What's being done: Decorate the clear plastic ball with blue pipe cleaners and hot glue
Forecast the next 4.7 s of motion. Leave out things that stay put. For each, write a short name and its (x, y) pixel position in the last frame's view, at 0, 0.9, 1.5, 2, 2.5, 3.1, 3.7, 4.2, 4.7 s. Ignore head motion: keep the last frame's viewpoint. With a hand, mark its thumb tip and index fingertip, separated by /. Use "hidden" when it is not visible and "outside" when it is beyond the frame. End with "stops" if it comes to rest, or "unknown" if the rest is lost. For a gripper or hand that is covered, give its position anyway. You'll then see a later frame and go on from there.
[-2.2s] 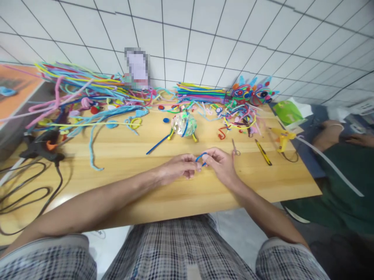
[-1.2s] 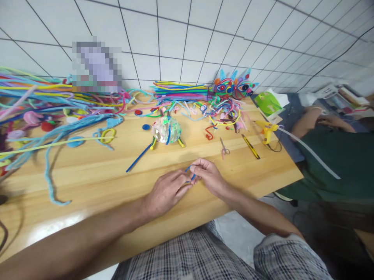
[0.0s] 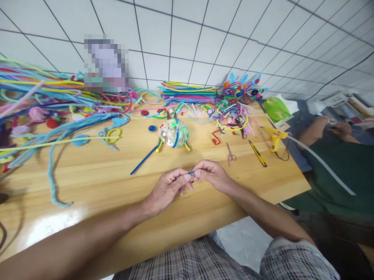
small blue pipe cleaner loop: (191, 174) (195, 180) (196, 181) (196, 179) (195, 179) (196, 180) (196, 180) (190, 172) (191, 176)
long blue pipe cleaner: (198, 112) (196, 109) (201, 105) (208, 87) (226, 67) (215, 102) (199, 119) stops
left hand: (194, 175)/(192, 182) (195, 182)/(192, 193) (195, 182)/(192, 193) (194, 182)/(192, 193) (194, 183)/(192, 192) (195, 183)/(194, 192) (195, 182)/(194, 192) (190, 176)/(189, 184) (190, 176)/(188, 185)
right hand: (192, 173)/(192, 176) (206, 105)/(205, 105) (212, 95)/(213, 103) (225, 81)/(224, 87) (255, 67)/(255, 66) (240, 94)/(243, 89) (235, 117)/(233, 117) (189, 174)/(189, 174) (191, 173)/(193, 176)

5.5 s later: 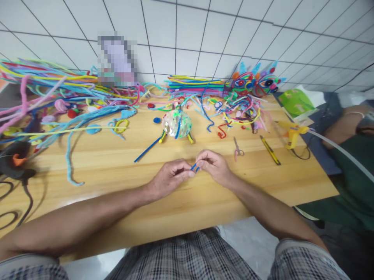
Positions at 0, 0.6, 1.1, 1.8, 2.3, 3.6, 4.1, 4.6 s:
small blue pipe cleaner loop: (195, 167) (193, 164) (191, 162) (195, 159) (197, 160) (193, 156) stops
yellow hot glue gun: (293, 132) (293, 132) (293, 132) (293, 132) (293, 132) (293, 132) (296, 128) (298, 122)
left hand: (195, 173)/(192, 176) (194, 174)/(190, 173) (190, 164)/(188, 163) (193, 162)/(187, 172) (195, 171)/(188, 179) (180, 131)/(178, 104) (184, 137)/(179, 113) (186, 140)/(181, 116)
right hand: (196, 162)/(196, 165) (198, 157)/(198, 160) (192, 161)/(196, 170) (199, 157)/(197, 169) (198, 152)/(197, 161) (259, 149)/(259, 149) unknown

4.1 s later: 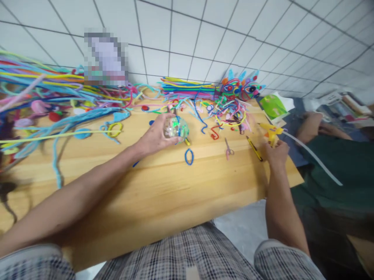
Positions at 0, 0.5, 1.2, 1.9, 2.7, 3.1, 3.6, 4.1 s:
yellow hot glue gun: (274, 129) (275, 126) (208, 137) (205, 138) (206, 137) stops

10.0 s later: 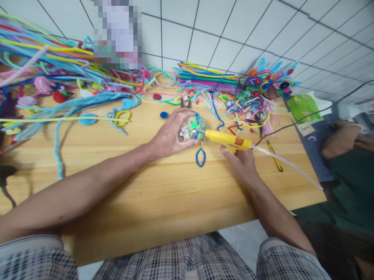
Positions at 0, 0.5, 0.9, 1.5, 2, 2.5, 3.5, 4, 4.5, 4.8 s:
long blue pipe cleaner: (216, 111) (216, 111) (216, 111) (216, 111) (216, 111) (216, 111) (216, 111) (216, 111) (215, 107) (223, 107)
yellow hot glue gun: (230, 140) (230, 140) (230, 140) (230, 140) (231, 140) (232, 139) (281, 143) (302, 145) stops

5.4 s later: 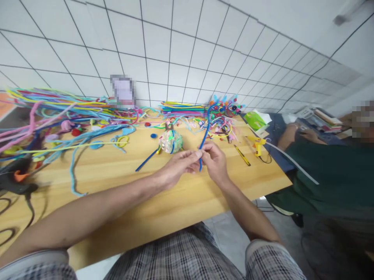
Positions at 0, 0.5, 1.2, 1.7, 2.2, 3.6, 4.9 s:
long blue pipe cleaner: (206, 134) (210, 158) (215, 172) (212, 166) (209, 160) (208, 177) (232, 149)
left hand: (205, 151)/(200, 161) (209, 173)/(200, 178) (207, 198)/(196, 204) (202, 190)/(191, 199) (197, 186)/(186, 197) (205, 165)/(202, 173) (196, 165)/(194, 173)
right hand: (199, 148)/(202, 153) (209, 151)/(203, 152) (229, 124)/(222, 135) (225, 115)/(218, 127) (224, 109)/(217, 121) (201, 148)/(201, 156) (199, 155)/(198, 160)

